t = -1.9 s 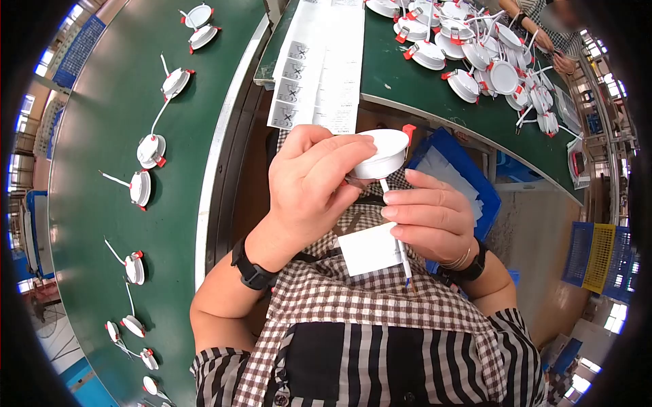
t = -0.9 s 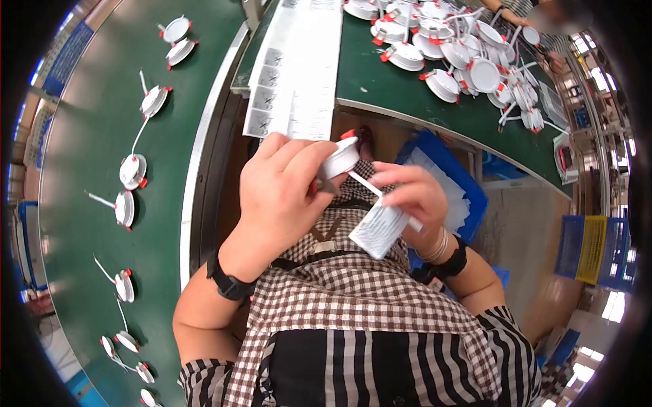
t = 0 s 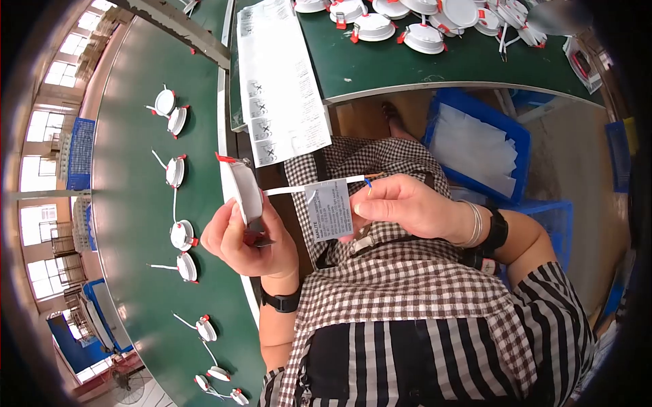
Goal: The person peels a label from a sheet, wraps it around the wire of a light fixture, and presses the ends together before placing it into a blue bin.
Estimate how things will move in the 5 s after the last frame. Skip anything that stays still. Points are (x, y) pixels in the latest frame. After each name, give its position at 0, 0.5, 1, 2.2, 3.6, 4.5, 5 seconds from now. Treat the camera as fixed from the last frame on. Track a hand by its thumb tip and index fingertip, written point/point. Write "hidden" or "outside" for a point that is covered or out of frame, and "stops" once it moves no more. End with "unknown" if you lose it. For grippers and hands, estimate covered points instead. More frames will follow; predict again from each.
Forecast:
white round light fixture with red clips: (244, 192) (242, 206) (299, 223) (306, 232) (306, 231) (302, 220) (375, 172)
small red-handled cutter: (257, 241) (253, 243) (245, 214) hidden hidden hidden hidden
left hand: (256, 196)/(240, 204) (256, 211)/(240, 218) (281, 222)/(290, 204) (329, 202)/(328, 233) (334, 201)/(333, 230) (325, 181)/(323, 216) (357, 134)/(365, 141)
right hand: (361, 202)/(339, 214) (329, 207)/(328, 224) (315, 201)/(305, 175) (328, 160)/(304, 160) (311, 154)/(308, 157) (311, 137)/(306, 147) (376, 155)/(374, 143)

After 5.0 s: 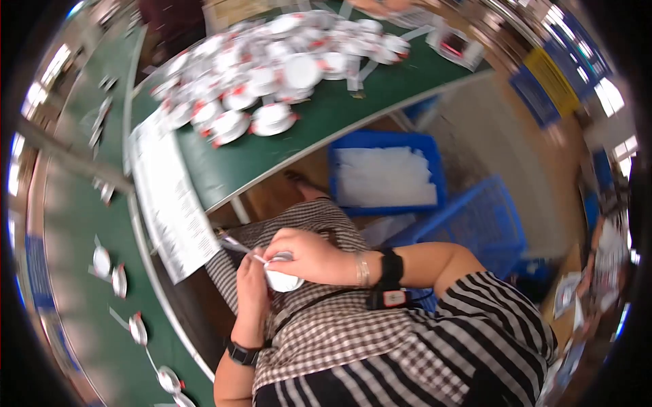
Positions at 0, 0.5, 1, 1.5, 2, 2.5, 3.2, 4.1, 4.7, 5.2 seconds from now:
white round light fixture with red clips: (283, 277) (435, 240) hidden hidden hidden hidden hidden hidden hidden hidden
silver printed label: hidden hidden hidden hidden hidden hidden hidden (158, 281) (162, 335) (181, 396)
small red-handled cutter: hidden (279, 287) (225, 295) (150, 262) (138, 234) (143, 209) hidden hidden hidden hidden
left hand: (255, 249)/(265, 250) (269, 256)/(276, 260) (210, 276)/(223, 274) (159, 262)/(153, 258) (137, 237)/(133, 237) (142, 213)/(139, 218) (152, 210)/(144, 215) (157, 289)/(145, 296) (171, 350)/(159, 348) outside
right hand: (274, 267)/(268, 255) (434, 244)/(437, 244) (431, 243)/(426, 243) (294, 213)/(284, 214) (156, 211)/(144, 197) unknown

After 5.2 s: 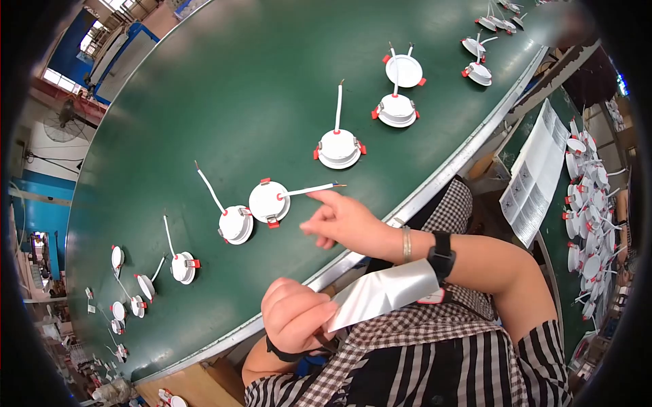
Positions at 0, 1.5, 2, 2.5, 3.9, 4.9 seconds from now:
white round light fixture with red clips: (269, 201) (490, 305) (495, 302) (495, 300) (496, 293) (503, 279)
silver printed label: (382, 292) (522, 274) (522, 268) (520, 267) (521, 259) (523, 248)
small red-handled cutter: hidden (508, 259) (507, 255) hidden (511, 250) (509, 239)
left hand: (344, 312)/(332, 302) (514, 265)/(510, 266) (515, 260)/(509, 262) unknown
right hand: (307, 223)/(304, 206) (513, 284)/(511, 274) (520, 281)/(514, 271) (519, 279)/(513, 270) (530, 263)/(523, 261) (525, 259)/(521, 252)

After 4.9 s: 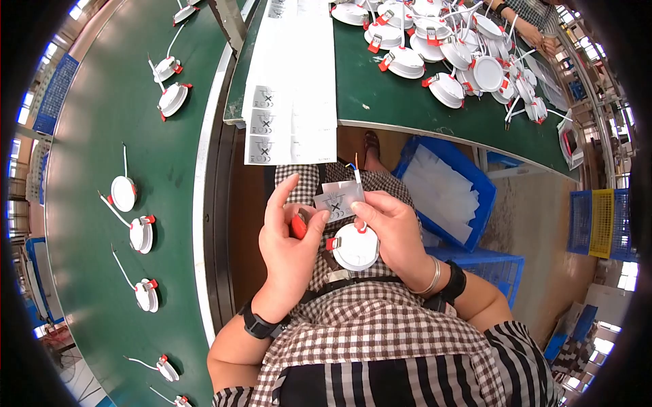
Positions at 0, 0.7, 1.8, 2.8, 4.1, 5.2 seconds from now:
white round light fixture with red clips: (356, 246) (358, 233) (364, 229) (358, 222) (358, 211) (353, 196)
silver printed label: (339, 201) (331, 198) (345, 180) (361, 175) (356, 160) (342, 152)
small red-handled cutter: (298, 225) (287, 208) (284, 204) (300, 206) (295, 177) (306, 168)
left hand: (323, 215)/(293, 176) (314, 203)/(310, 198) (306, 191)/(300, 194) (313, 182)/(307, 181) (319, 167)/(314, 173) (325, 159)/(317, 142)
right hand: (356, 207)/(348, 198) (355, 206)/(359, 167) (360, 196)/(357, 185) (352, 189)/(348, 177) (363, 168)/(349, 170) (358, 155)/(351, 152)

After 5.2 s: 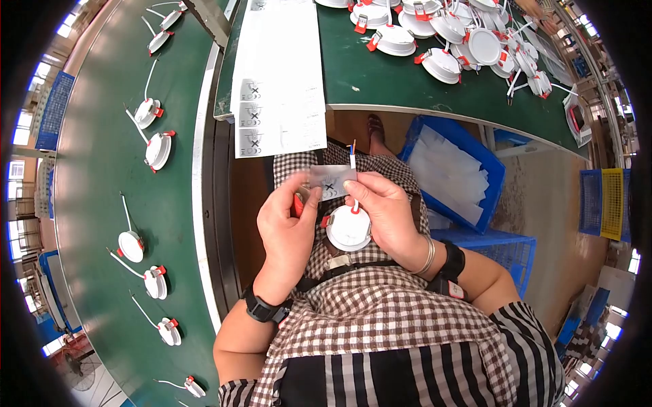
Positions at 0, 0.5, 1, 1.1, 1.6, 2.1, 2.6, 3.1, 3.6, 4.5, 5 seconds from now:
white round light fixture with red clips: (348, 228) (349, 224) (348, 222) (347, 221) (346, 217) (345, 214) (345, 210) (342, 208) (343, 205) stops
silver printed label: (333, 182) (332, 177) (331, 176) (331, 175) (330, 171) (329, 167) (329, 163) (327, 162) (332, 157) (331, 153) (329, 151)
small red-handled cutter: (297, 205) (298, 202) (297, 199) (297, 198) (297, 193) (296, 189) (296, 186) (294, 183) (277, 178) (295, 163) (311, 178)
left hand: (316, 192)/(305, 175) (314, 188)/(288, 151) (314, 185)/(288, 149) (315, 184)/(288, 148) (312, 186)/(287, 143) (310, 185)/(290, 139) (312, 174)/(289, 137) (310, 173)/(287, 136) (295, 162)/(289, 149) (317, 153)/(316, 156) (319, 154)/(317, 159)
right hand: (350, 185)/(343, 178) (349, 182)/(342, 180) (348, 178)/(341, 177) (348, 177)/(340, 176) (347, 174)/(340, 172) (348, 169)/(340, 167) (346, 167)/(339, 165) (344, 165)/(337, 164) (347, 156)/(341, 156) (341, 162)/(337, 157) (348, 160)/(346, 157)

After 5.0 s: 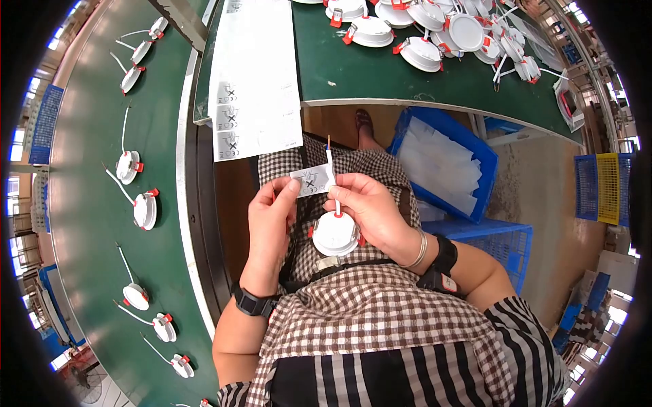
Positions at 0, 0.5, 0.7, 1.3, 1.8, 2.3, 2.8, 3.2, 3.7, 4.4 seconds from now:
white round light fixture with red clips: (336, 234) (343, 233) (343, 232) (295, 162) (228, 144) (237, 145) (297, 178) (306, 179) (315, 203) (330, 195)
silver printed label: (313, 180) (313, 186) (314, 180) (306, 248) (271, 227) (274, 223) (288, 245) (291, 125) (297, 135) (316, 143)
small red-handled cutter: (297, 209) (314, 219) (312, 219) (264, 193) (225, 193) (240, 179) (278, 184) (267, 162) hidden hidden
left hand: (303, 186)/(301, 189) (339, 226)/(332, 213) (341, 227)/(335, 214) (291, 184)/(276, 153) (230, 167)/(209, 146) (235, 167)/(219, 142) (305, 193)/(300, 161) (295, 156)/(292, 146) (293, 159)/(288, 168) (317, 166)/(311, 173)
right hand: (334, 188)/(331, 183) (328, 172)/(326, 172) (326, 154)/(323, 155) (325, 210)/(310, 201) (341, 158)/(329, 151) (334, 155)/(321, 148) (320, 208)/(310, 202) (301, 158)/(314, 157) (310, 181)/(321, 188) (322, 136)/(328, 138)

